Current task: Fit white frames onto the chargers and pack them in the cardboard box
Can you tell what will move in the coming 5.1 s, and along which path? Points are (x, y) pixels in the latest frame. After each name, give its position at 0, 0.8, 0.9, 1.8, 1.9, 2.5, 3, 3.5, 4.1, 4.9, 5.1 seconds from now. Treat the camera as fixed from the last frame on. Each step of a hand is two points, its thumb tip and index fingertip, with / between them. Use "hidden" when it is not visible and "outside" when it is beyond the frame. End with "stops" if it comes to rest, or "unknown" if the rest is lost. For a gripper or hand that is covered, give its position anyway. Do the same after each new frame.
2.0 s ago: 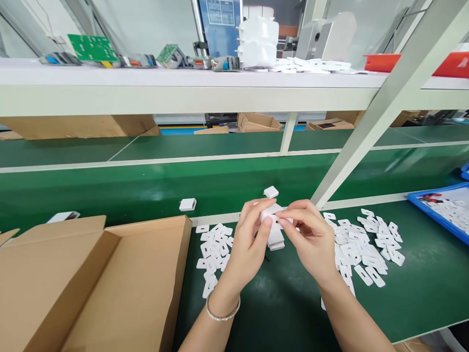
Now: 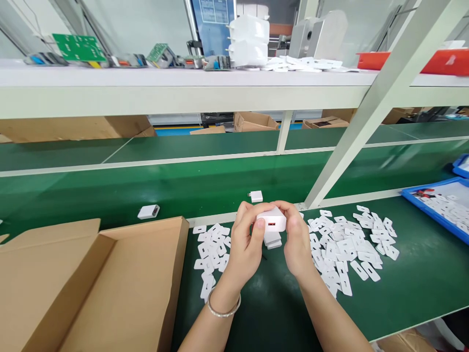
white charger: (271, 218) (267, 230) (267, 230) (270, 232) (270, 232) (270, 232) hidden hidden hidden hidden hidden
white charger: hidden (248, 215) (248, 216) (246, 204) (249, 205) (262, 216) (264, 220) (259, 222) (262, 220) (268, 222) (269, 223)
white slotted frame: hidden hidden hidden hidden hidden (305, 220) (267, 220) (260, 223) (262, 222) (271, 223) (274, 224)
left hand: (262, 216)/(275, 208) (250, 214)/(247, 198) (246, 216)/(246, 200) (247, 201)/(248, 192) (255, 212)/(251, 195) (260, 221)/(269, 206) (262, 221)/(270, 207) (231, 214)/(267, 214) (246, 212)/(271, 212) (253, 211)/(273, 216) (254, 211)/(273, 219)
right hand: (288, 212)/(269, 207) (273, 237)/(266, 219) (276, 238)/(269, 216) (301, 238)/(297, 236) (303, 235)/(298, 235) (311, 214)/(311, 211) (276, 214)/(282, 217) (263, 214)/(258, 209) (269, 216)/(261, 202) (263, 228)/(261, 216) (263, 229)/(262, 218)

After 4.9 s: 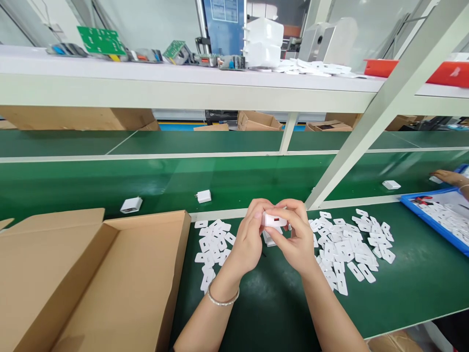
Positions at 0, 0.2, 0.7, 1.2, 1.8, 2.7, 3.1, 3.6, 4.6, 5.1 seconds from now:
white charger: hidden hidden hidden hidden hidden hidden hidden hidden (281, 209) (281, 222)
left hand: (258, 207)/(277, 214) (259, 208)/(276, 217) (258, 206)/(274, 216) (267, 215)/(275, 212) (272, 220)/(282, 214) (272, 218)/(287, 212) (277, 219)/(278, 202) (275, 235)/(274, 222) (279, 221)/(288, 206) (282, 232)/(276, 213)
right hand: (267, 224)/(266, 212) (267, 225)/(266, 215) (266, 226)/(268, 216) (272, 229)/(269, 206) (297, 203)/(293, 193) (283, 220)/(280, 207) (275, 227)/(274, 206) (281, 230)/(277, 211) (277, 213)/(288, 202) (303, 247)/(306, 246)

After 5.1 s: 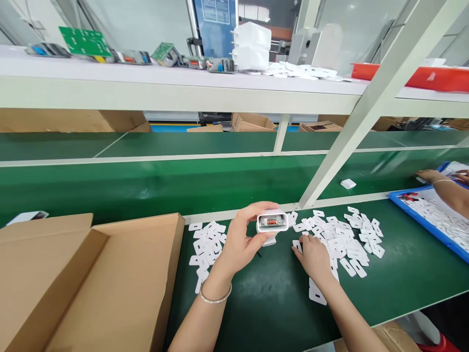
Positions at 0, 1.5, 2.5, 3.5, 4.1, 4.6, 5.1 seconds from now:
left hand: (274, 231)/(267, 212) (278, 232)/(286, 217) (271, 223)/(285, 215) (268, 217)/(283, 211) (278, 223)/(287, 212) (274, 222)/(282, 211) (271, 233)/(270, 206)
right hand: (297, 245)/(300, 245) (285, 223)/(282, 215) (288, 222)/(275, 212) (280, 215)/(272, 212) (287, 215)/(275, 211) (277, 220)/(274, 205) (272, 227)/(267, 211)

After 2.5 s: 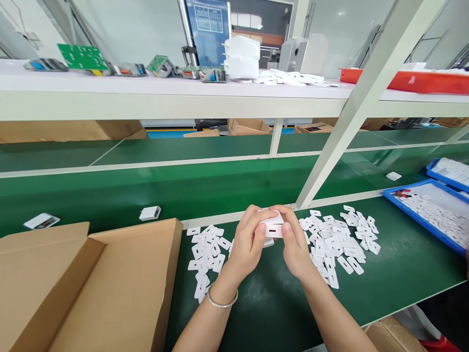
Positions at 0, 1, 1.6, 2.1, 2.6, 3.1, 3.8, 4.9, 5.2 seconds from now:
white charger: (273, 225) (270, 220) (272, 221) (272, 215) (265, 222) hidden hidden hidden hidden
white slotted frame: (273, 231) (270, 224) (273, 225) (273, 221) hidden hidden hidden hidden hidden
stack of white chargers: (268, 242) (268, 242) (268, 242) (268, 242) (268, 242) (267, 237) (273, 234) (198, 247) (116, 278)
left hand: (266, 224)/(280, 216) (263, 218)/(278, 211) (272, 223)/(281, 212) (270, 222)/(278, 211) (268, 233)/(265, 207) (258, 249)/(259, 228) (266, 243)/(264, 232) (177, 252)/(180, 238) (100, 297)/(106, 281)
right hand: (282, 221)/(269, 212) (274, 215)/(268, 213) (281, 215)/(270, 211) (272, 220)/(269, 206) (269, 228)/(263, 212) (245, 225)/(260, 213) (279, 235)/(275, 216) (208, 245)/(201, 212) (134, 277)/(124, 243)

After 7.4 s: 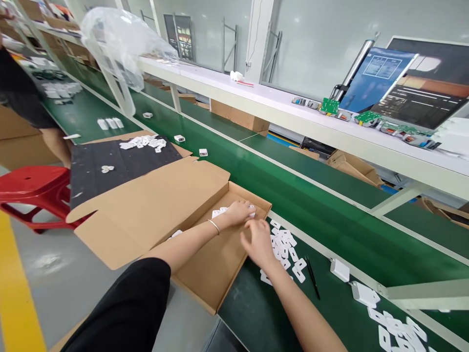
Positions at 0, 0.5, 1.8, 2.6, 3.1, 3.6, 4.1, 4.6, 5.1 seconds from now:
stack of white chargers: (233, 213) (215, 217) (213, 216) (211, 221) stops
white charger: (203, 153) (203, 153) (203, 153) (203, 153) (203, 153) (203, 153) (203, 153) (311, 225) (342, 251)
open cardboard box: (213, 247) (216, 244) (217, 248) (206, 254) (215, 243) (213, 249) (214, 239) stops
left hand: (251, 216)/(252, 212) (229, 210)/(229, 205) (208, 227)/(223, 213) (214, 228)/(226, 218) (269, 242)/(270, 227) (259, 247)/(268, 231) (313, 259)/(325, 250) (303, 220)/(301, 211) (324, 245)/(324, 236)
right hand: (245, 234)/(244, 229) (226, 266)/(234, 270) (228, 272)/(232, 276) (204, 292)/(212, 289) (220, 276)/(227, 272) (221, 307)/(224, 289) (379, 338)/(380, 323) (374, 343)/(363, 318) (369, 340)/(351, 317)

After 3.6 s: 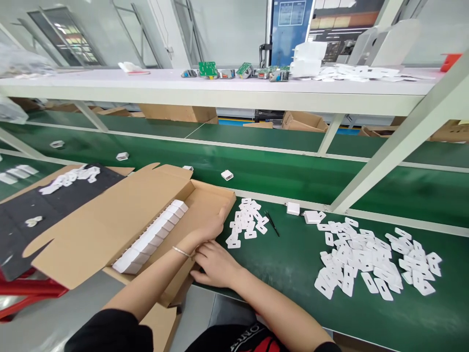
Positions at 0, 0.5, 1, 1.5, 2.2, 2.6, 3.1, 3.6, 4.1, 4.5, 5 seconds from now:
white charger: (227, 175) (227, 175) (265, 179) (282, 189) (277, 202) stops
white charger: (188, 168) (188, 168) (188, 168) (188, 168) (252, 177) (272, 183) (282, 188) (278, 200) (285, 194) (287, 193) (294, 188)
white slotted frame: hidden hidden (313, 235) (310, 239) (308, 241) (309, 226) (315, 205) (297, 203) (285, 201) (286, 204) (292, 202)
left hand: (221, 218)/(227, 203) (270, 207)/(278, 196) (260, 181)/(258, 175) (279, 193)/(279, 186) (249, 180)/(244, 177) (272, 186)/(267, 182) (271, 184)/(281, 195) (269, 187)/(281, 198) (283, 195)/(282, 195) (284, 199)/(285, 194) (290, 200)/(302, 194)
right hand: (190, 274)/(191, 261) (324, 237)/(326, 228) (323, 242)/(315, 231) (319, 242)/(307, 234) (309, 244)/(306, 238) (311, 228)/(306, 223) (314, 207)/(306, 198) (298, 208)/(291, 193) (296, 197)/(288, 186) (294, 195)/(284, 192) (301, 194)/(292, 188)

